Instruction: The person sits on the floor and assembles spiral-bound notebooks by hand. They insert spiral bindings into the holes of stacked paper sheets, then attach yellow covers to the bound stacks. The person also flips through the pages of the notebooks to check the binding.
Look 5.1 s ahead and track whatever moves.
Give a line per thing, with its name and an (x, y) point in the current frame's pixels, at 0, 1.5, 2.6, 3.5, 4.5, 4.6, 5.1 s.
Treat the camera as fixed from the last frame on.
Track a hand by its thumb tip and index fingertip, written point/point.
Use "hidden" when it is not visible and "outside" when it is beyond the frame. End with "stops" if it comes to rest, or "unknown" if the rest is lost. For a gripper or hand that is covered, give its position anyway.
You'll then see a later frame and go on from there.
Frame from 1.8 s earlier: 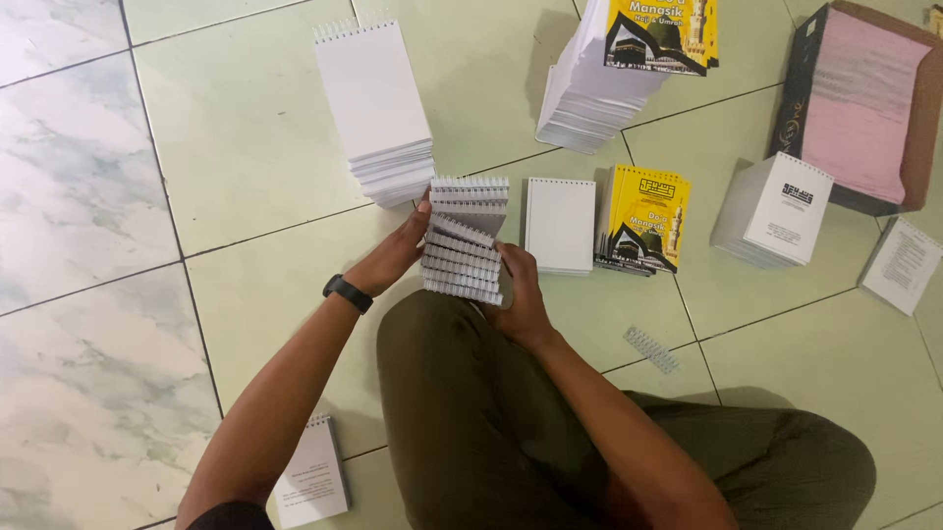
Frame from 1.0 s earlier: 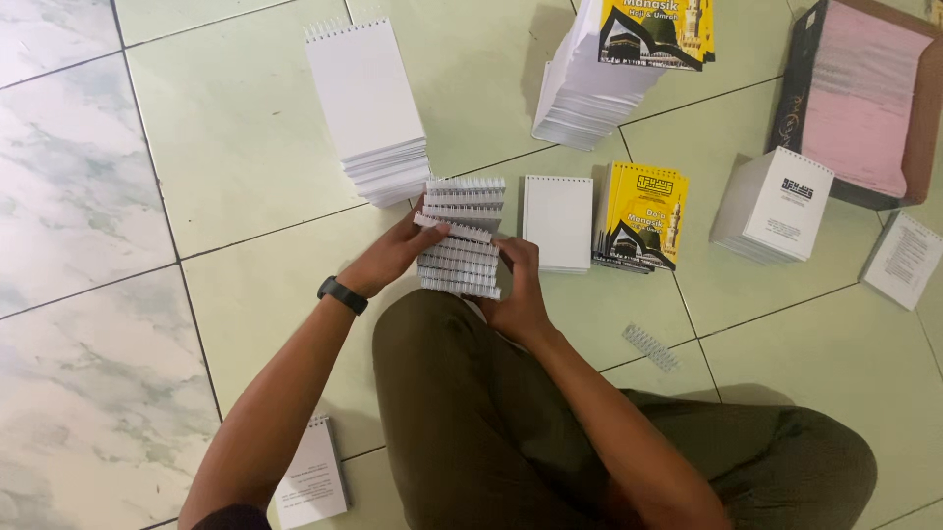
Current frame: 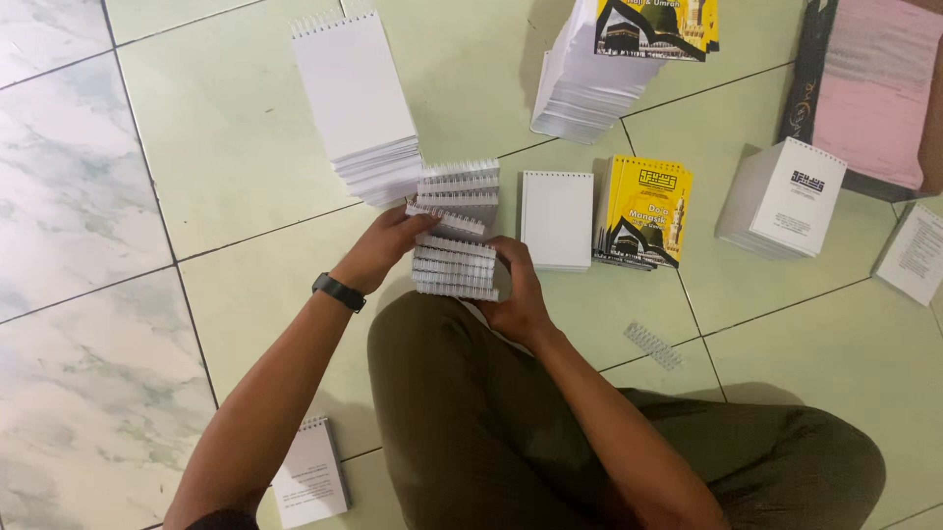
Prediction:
bunch of white spiral-bound notebooks: (455, 231) (462, 229) (455, 104) (442, 106) stops
thick stack of white printed pages: (790, 199) (790, 199) (790, 199) (790, 199) (790, 199) (796, 199) (739, 223)
left hand: (442, 218)/(454, 207) (426, 204)/(439, 172) (281, 142)/(328, 161) (363, 214)/(347, 217) (574, 197)/(573, 203) (577, 197)/(577, 205) (581, 191)/(579, 198)
right hand: (465, 291)/(490, 241) (463, 281)/(505, 189) (443, 88)/(457, 96) (497, 231)/(503, 206) (845, 195)/(886, 211) (812, 194)/(815, 214) (744, 224)/(755, 228)

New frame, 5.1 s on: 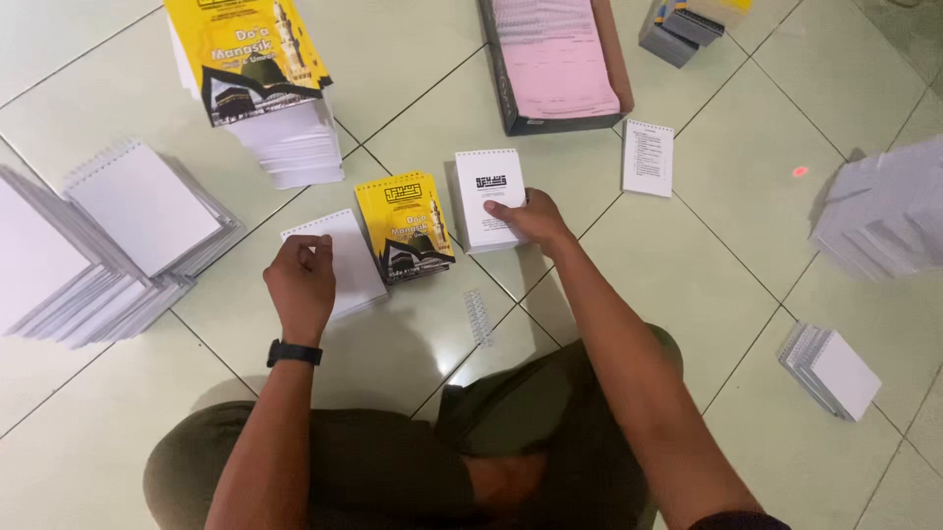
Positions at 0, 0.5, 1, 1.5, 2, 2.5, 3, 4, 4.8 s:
left hand: (317, 240)/(321, 245) (315, 240)/(319, 247) (347, 250)/(351, 250) (503, 297)/(503, 282) (496, 298)/(494, 282) (501, 292)/(497, 274) (501, 292)/(498, 275) (502, 282)/(501, 269) (500, 270)/(502, 262)
right hand: (478, 205)/(500, 200) (486, 244)/(477, 214) (496, 220)/(488, 199) (495, 214)/(489, 194) (495, 210)/(492, 193) stops

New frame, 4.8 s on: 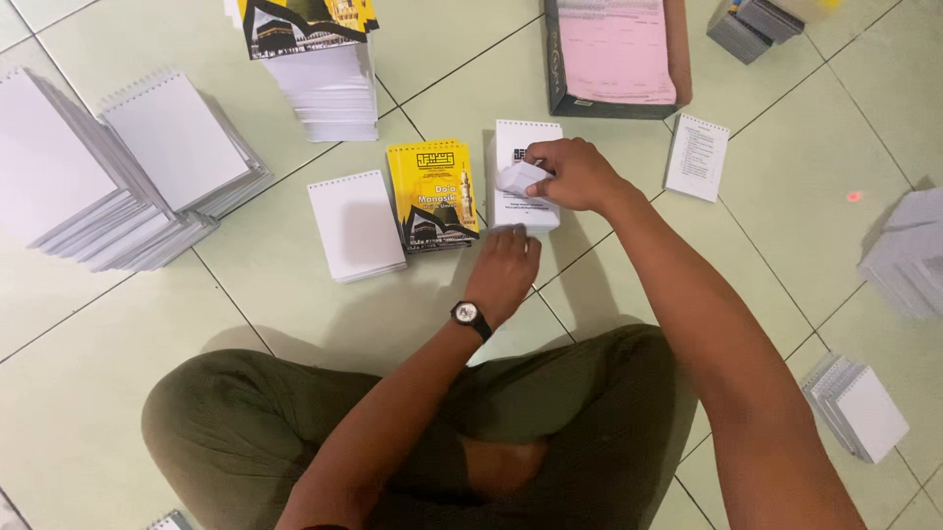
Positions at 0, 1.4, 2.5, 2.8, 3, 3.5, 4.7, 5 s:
left hand: (523, 253)/(526, 245) (502, 202)/(516, 187) (503, 201)/(509, 186) (498, 220)/(502, 193) (499, 223)/(502, 191) (501, 223)/(501, 194) (507, 221)/(508, 197) (509, 219)/(508, 199)

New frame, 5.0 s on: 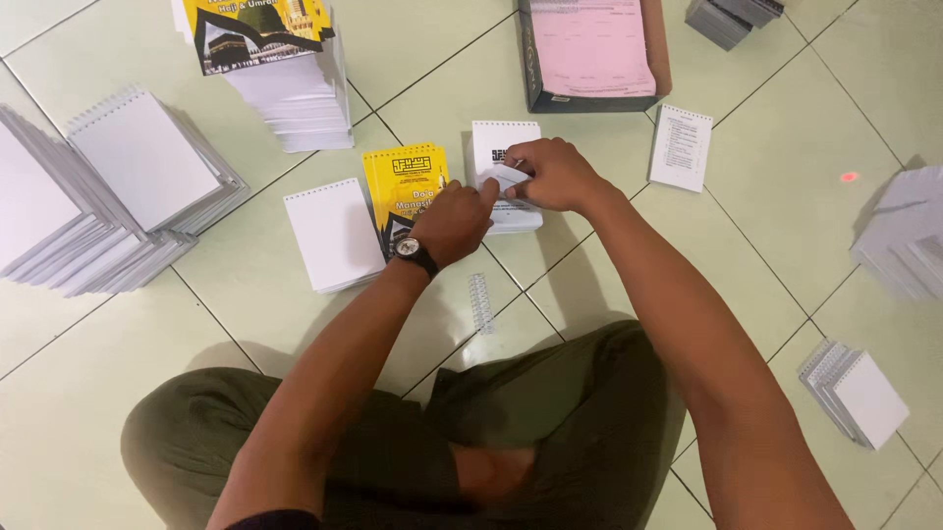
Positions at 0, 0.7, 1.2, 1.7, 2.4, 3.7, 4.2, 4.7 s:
set of white printed pages: hidden hidden hidden (513, 165) (611, 220) stops
left hand: (489, 222)/(486, 202) (492, 203)/(485, 182) (497, 209)/(488, 201) (505, 231)/(509, 219) (520, 205)/(522, 192) (510, 209)/(515, 180) (507, 202)/(515, 178) (507, 203)/(507, 184)
right hand: (506, 194)/(508, 181) (509, 193)/(510, 180) (508, 225)/(503, 186) (526, 195)/(518, 173) (600, 256)/(593, 241) (576, 253)/(580, 234) (543, 230)/(542, 218) (541, 231)/(547, 211)

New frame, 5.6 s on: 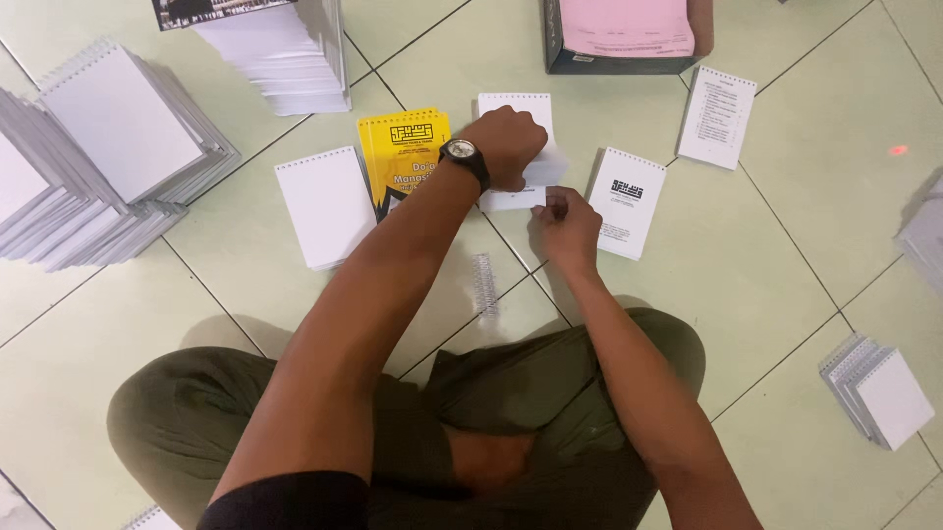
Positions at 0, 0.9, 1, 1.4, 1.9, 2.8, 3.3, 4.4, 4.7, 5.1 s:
thick stack of white printed pages: (516, 150) (516, 150) (516, 152) (517, 151) (516, 149) (518, 150) (517, 146) (529, 116) (535, 115) (548, 94)
set of white printed pages: hidden hidden hidden hidden hidden hidden hidden (525, 178) (636, 205) (712, 253)
left hand: (517, 178)/(517, 157) (519, 181)/(520, 155) (521, 181)/(523, 151) (518, 182)/(523, 151) (517, 182)/(525, 152) (519, 185)/(527, 152) (514, 166)/(534, 147) (521, 139)/(537, 116) (523, 131)/(537, 101) (537, 135)/(548, 94)
right hand: (540, 208)/(548, 195) (532, 202)/(550, 188) (533, 201)/(543, 189) (540, 187)/(549, 172) (540, 191)/(553, 180) (538, 186)/(540, 186) (549, 204)/(545, 194) (542, 188)/(539, 180) (654, 241)/(657, 224) (722, 286)/(720, 276)

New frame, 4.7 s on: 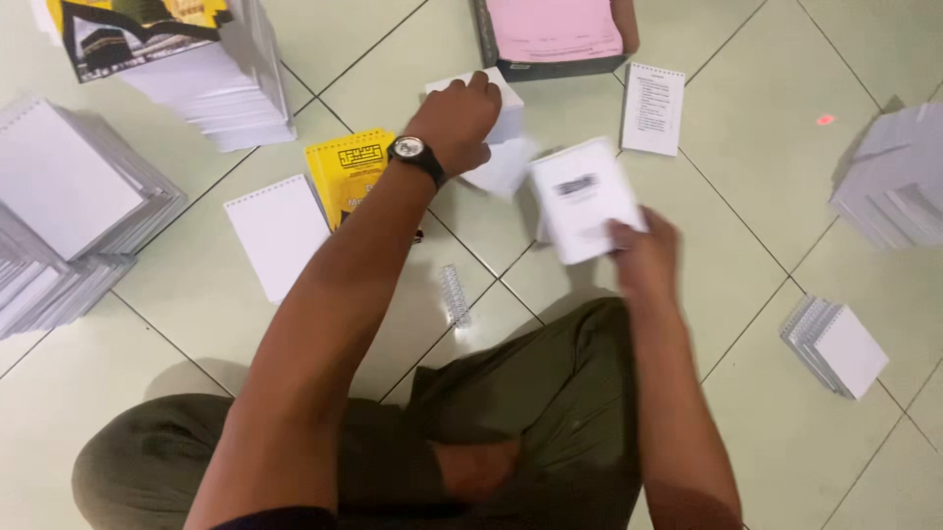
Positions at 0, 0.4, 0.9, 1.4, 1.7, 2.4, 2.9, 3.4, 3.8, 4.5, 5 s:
thick stack of white printed pages: (479, 125) (487, 104) (491, 160) (484, 161) (482, 170) stops
set of white printed pages: (588, 200) (666, 237) stops
left hand: (469, 141)/(479, 111) (483, 144)/(488, 104) (504, 179)/(505, 165) (488, 195)/(491, 175) (497, 196)/(493, 166) (500, 189)/(492, 161) (504, 186)/(489, 164) (504, 185)/(494, 160) stops
right hand: (608, 232)/(609, 215) (679, 266)/(676, 257) (588, 227)/(586, 208) (558, 187)/(511, 201) (553, 192)/(508, 202) (545, 193)/(507, 203) (543, 194)/(508, 205) (541, 196)/(507, 204) (534, 197)/(505, 206) stops

